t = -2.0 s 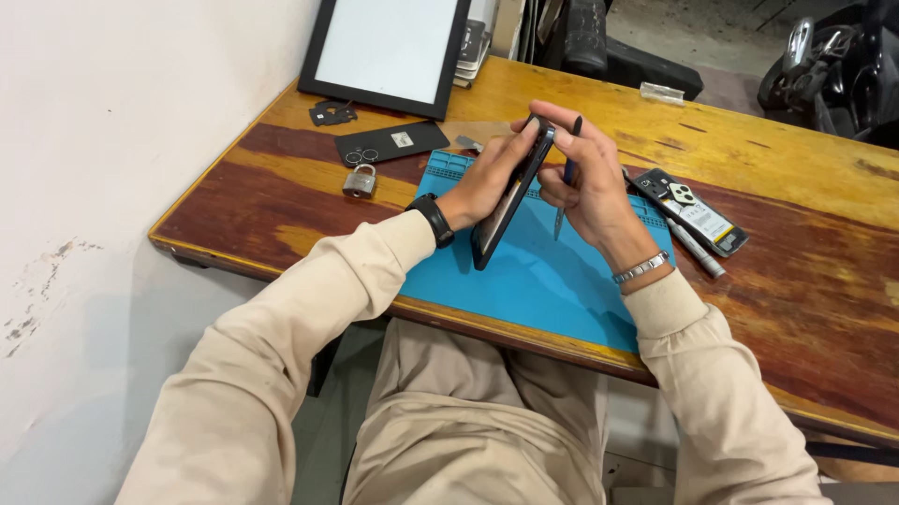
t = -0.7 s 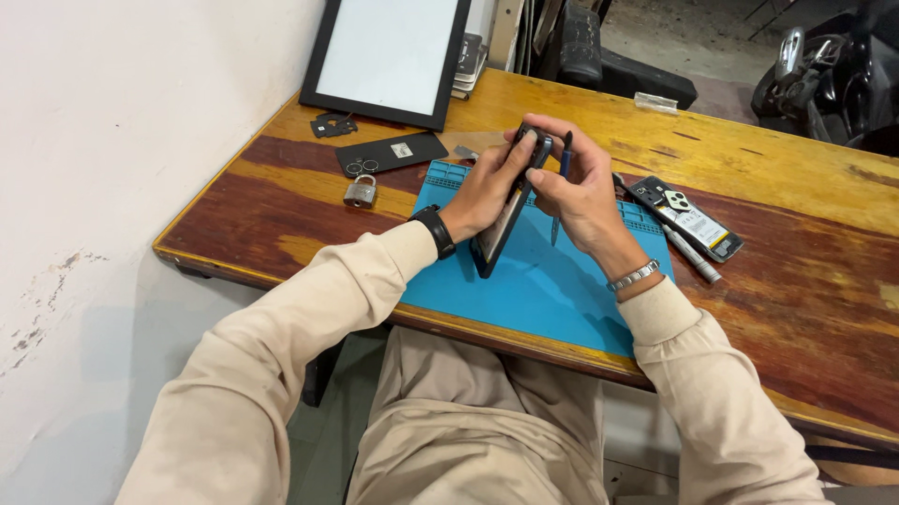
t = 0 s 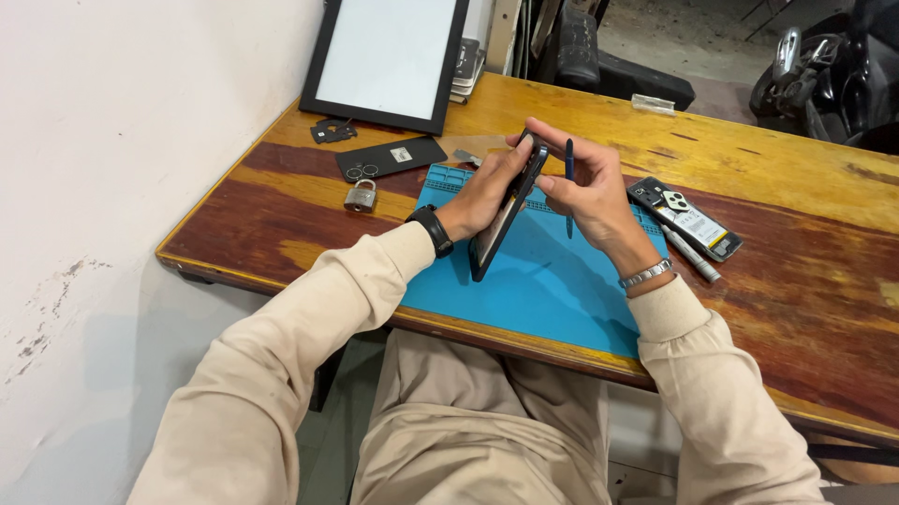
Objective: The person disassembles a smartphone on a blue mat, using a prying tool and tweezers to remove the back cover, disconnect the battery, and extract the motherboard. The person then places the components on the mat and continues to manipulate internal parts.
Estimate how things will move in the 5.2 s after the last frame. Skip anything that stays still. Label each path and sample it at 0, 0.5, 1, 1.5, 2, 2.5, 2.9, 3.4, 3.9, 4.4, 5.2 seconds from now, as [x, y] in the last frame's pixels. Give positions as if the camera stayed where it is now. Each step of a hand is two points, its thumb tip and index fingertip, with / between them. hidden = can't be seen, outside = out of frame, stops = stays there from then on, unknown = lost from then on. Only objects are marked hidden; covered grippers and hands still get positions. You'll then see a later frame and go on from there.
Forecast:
opened smartphone with white battery: [507, 206] [509, 207] [508, 206] [507, 208] [507, 208] [498, 196] [493, 189] [487, 186] [485, 169] [485, 157] [480, 170]
black phone midframe: [511, 209] [513, 208] [514, 209] [512, 211] [511, 210] [502, 198] [498, 189] [490, 187] [489, 170] [485, 155] hidden
blue and silver pry tool: [569, 187] [570, 186] [567, 188] [566, 191] [559, 191] [543, 186] [535, 188] [529, 196] [528, 201] hidden hidden
left hand: [523, 142]/[526, 185] [524, 143]/[527, 185] [526, 146]/[530, 182] [523, 147]/[529, 180] [514, 149]/[536, 165] [494, 126]/[521, 168] [485, 115]/[511, 166] [473, 114]/[503, 165] [472, 108]/[502, 140] [462, 99]/[492, 106] [499, 123]/[464, 126]
right hand: [538, 183]/[532, 123] [539, 182]/[532, 122] [540, 183]/[533, 124] [534, 182]/[526, 125] [523, 197]/[524, 131] [503, 199]/[521, 110] [499, 194]/[513, 138] [491, 213]/[499, 143] [486, 230]/[514, 142] [494, 236]/[496, 176] [521, 216]/[511, 188]

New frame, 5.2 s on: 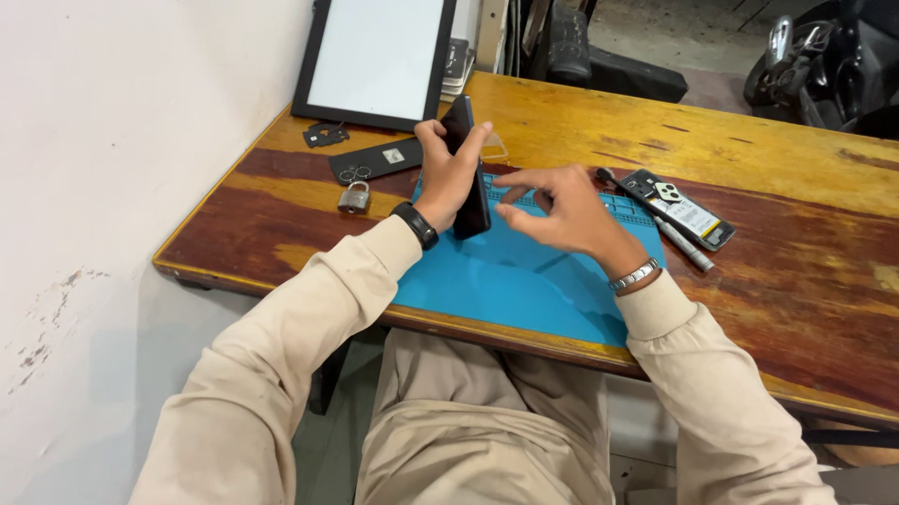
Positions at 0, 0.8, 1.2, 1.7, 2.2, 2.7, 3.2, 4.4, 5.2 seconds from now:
opened smartphone with white battery: [468, 168] [467, 170] [471, 166] [459, 167] [489, 184] [481, 188] [470, 178] [520, 257] [513, 264]
black phone midframe: hidden hidden [481, 170] [463, 170] [500, 192] [532, 190] [543, 201] [583, 170] [522, 163]
blue and silver pry tool: hidden hidden hidden hidden hidden hidden hidden [667, 134] [615, 215]
left hand: [484, 121]/[451, 125] [469, 128]/[446, 138] [480, 124]/[447, 124] [420, 100]/[454, 121] [487, 125]/[494, 117] [498, 142]/[520, 126] [469, 117]/[473, 122] [549, 285]/[585, 209] [561, 297]/[601, 219]
right hand: [509, 213]/[498, 185] [498, 220]/[499, 206] [500, 205]/[497, 187] [485, 221]/[480, 182] [498, 199]/[510, 143] [543, 142]/[547, 135] [573, 166]/[593, 170] [638, 131]/[648, 130] [589, 156]/[592, 146]

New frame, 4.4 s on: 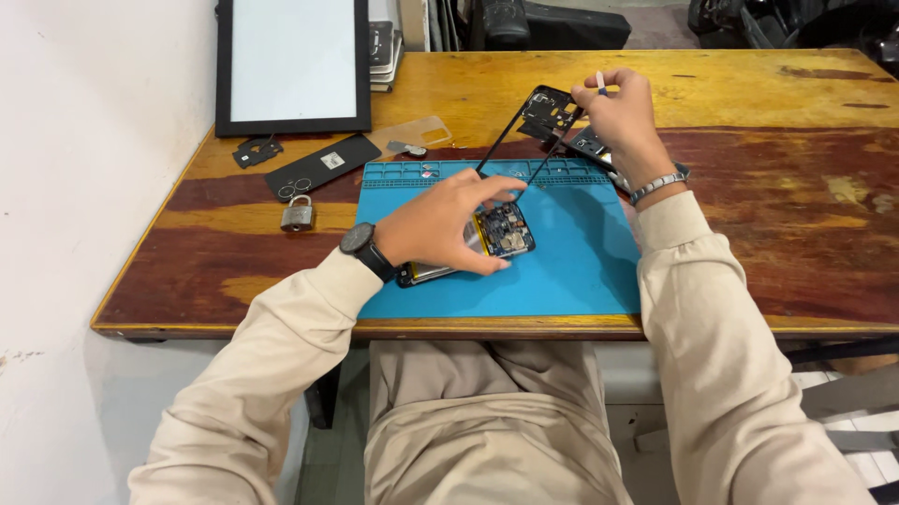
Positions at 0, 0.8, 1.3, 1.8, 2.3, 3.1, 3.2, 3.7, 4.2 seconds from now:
black phone midframe: [530, 137] [466, 142] [445, 158] [430, 170] [439, 168] stops
blue and silver pry tool: [601, 87] [565, 181] [518, 197] stops
small black brush: [588, 170] [588, 170] [588, 170] [588, 170] [569, 150] [541, 231] [544, 230] [549, 235] [547, 241]
left hand: [504, 268]/[527, 183] [517, 279]/[542, 192] [457, 199]/[440, 138] [448, 173]/[437, 147] [454, 180]/[447, 152] [476, 288]/[489, 225] [477, 287]/[507, 207] [485, 285]/[511, 231] [482, 286]/[509, 232]
right hand: [576, 87]/[587, 84] [532, 122]/[535, 111] [494, 155]/[486, 153] [607, 154]/[626, 160] [583, 152]/[590, 144] [564, 225]/[576, 227] [565, 224]/[578, 226] [566, 231]/[582, 233] [557, 238]/[575, 239]

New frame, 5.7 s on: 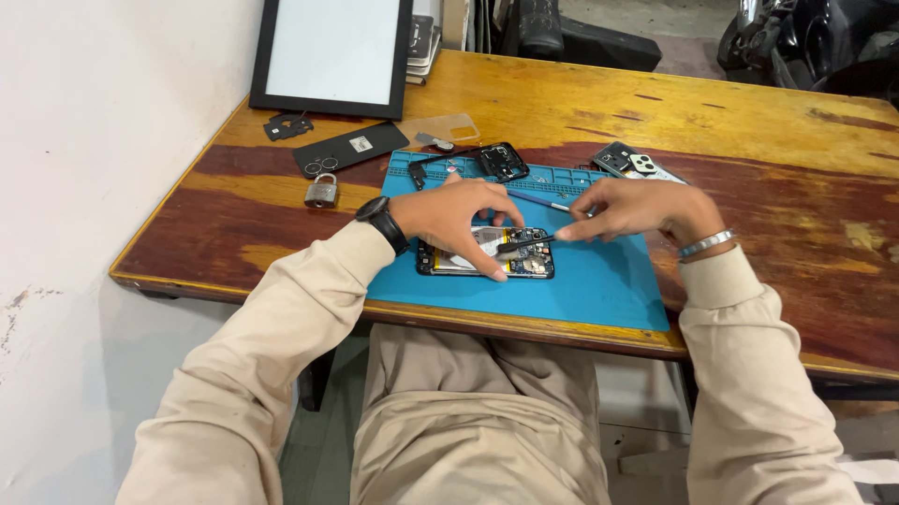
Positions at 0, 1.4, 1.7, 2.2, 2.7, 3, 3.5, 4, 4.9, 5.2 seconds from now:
small black brush: [558, 237] [576, 217] [591, 232] [602, 229] [578, 241] [512, 225] [474, 225] [424, 229] [434, 218] [505, 182]
left hand: [501, 283]/[517, 231] [502, 286]/[519, 227] [500, 286]/[514, 233] [500, 285]/[514, 234] [515, 209]/[526, 195] [459, 132]/[466, 137] [441, 106]/[435, 125] [441, 120]/[433, 127] [442, 124]/[436, 127] [469, 173]/[456, 151]
right hand: [560, 239]/[604, 238] [580, 220]/[620, 223] [593, 235]/[632, 232] [608, 230]/[644, 229] [586, 242]/[620, 236] [515, 223]/[547, 230] [473, 230]/[504, 221] [424, 257]/[436, 225] [454, 229]/[456, 209] [517, 173]/[534, 173]

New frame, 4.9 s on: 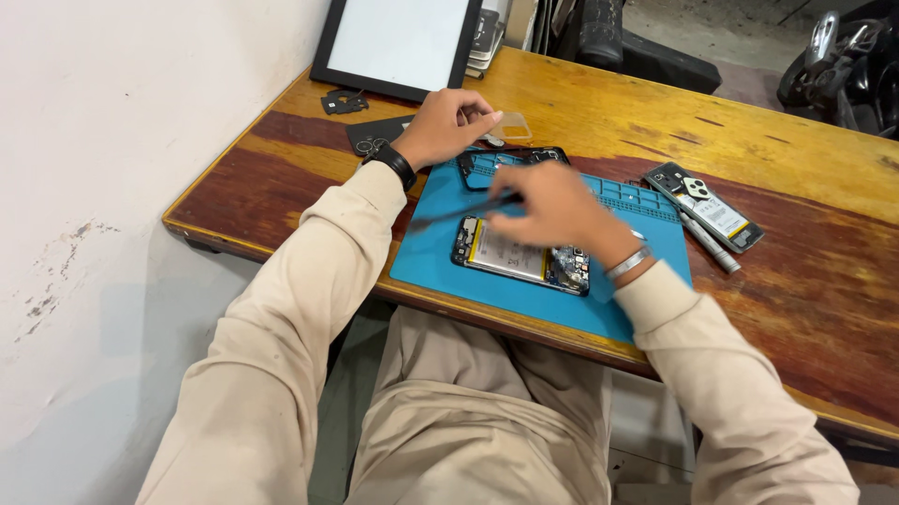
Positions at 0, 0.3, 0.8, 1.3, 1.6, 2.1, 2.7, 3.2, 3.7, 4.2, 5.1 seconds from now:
blue and silver pry tool: [596, 209] [596, 209] [596, 209] [555, 158] [520, 160] [506, 176] [510, 174] [511, 177] [516, 173] [521, 189] [534, 183]
small black brush: [478, 209] [550, 184] [539, 143] [530, 128] [516, 130] [528, 131] stops
small silver metal plate: [469, 226] [469, 226] [469, 226] [469, 226] [469, 226] [469, 226] [469, 226] [469, 226] [469, 226] [469, 226] [451, 227]
left hand: [497, 119]/[489, 122] [517, 170]/[506, 148] [513, 145]/[495, 155] [506, 128]/[494, 141] [504, 130]/[492, 139] [505, 133]/[490, 143] stops
right hand: [497, 221]/[500, 202] [565, 176]/[581, 178] [580, 195]/[599, 184] [559, 177]/[561, 156] [522, 159]/[523, 143] [511, 173]/[511, 164] [503, 184]/[514, 152] [506, 177]/[512, 174] [511, 174]/[515, 173] [517, 197]/[508, 193] [517, 195]/[500, 194]

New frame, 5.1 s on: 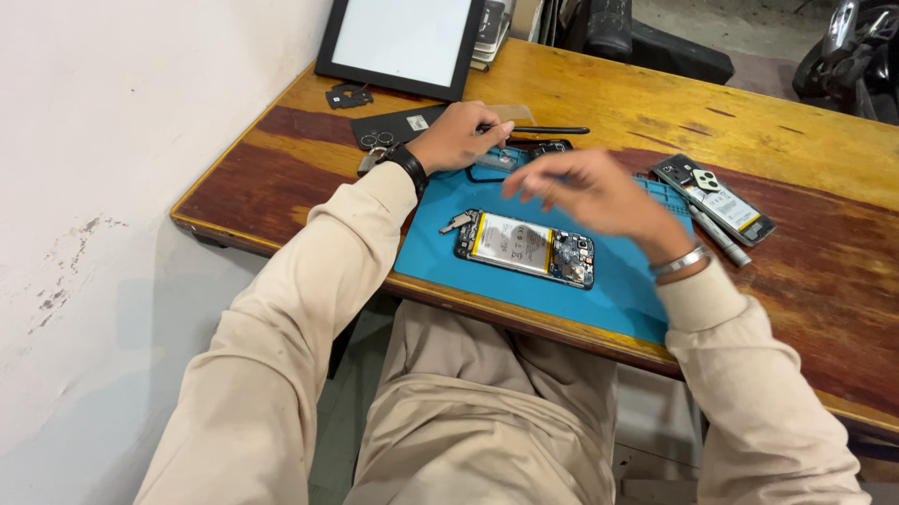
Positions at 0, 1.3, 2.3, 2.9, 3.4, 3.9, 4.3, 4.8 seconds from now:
blue and silver pry tool: [541, 177] [544, 145] [556, 162] [564, 175] stops
small black brush: [534, 129] [532, 86] [539, 83] [564, 177] [564, 150] [575, 138] stops
small silver metal plate: [457, 222] [492, 126] hidden hidden hidden [522, 110] [534, 99] [539, 108]
left hand: [510, 129]/[496, 144] [502, 101]/[488, 130] [526, 144]/[501, 140] [534, 177]/[536, 168] [532, 149]/[525, 144] [523, 118]/[535, 111] [510, 82]/[528, 110] [519, 91]/[529, 112]
right hand: [524, 189]/[506, 188] [545, 163]/[545, 158] [555, 177]/[561, 170] [566, 141]/[597, 153] [555, 170]/[570, 172] [579, 129]/[582, 157] stops

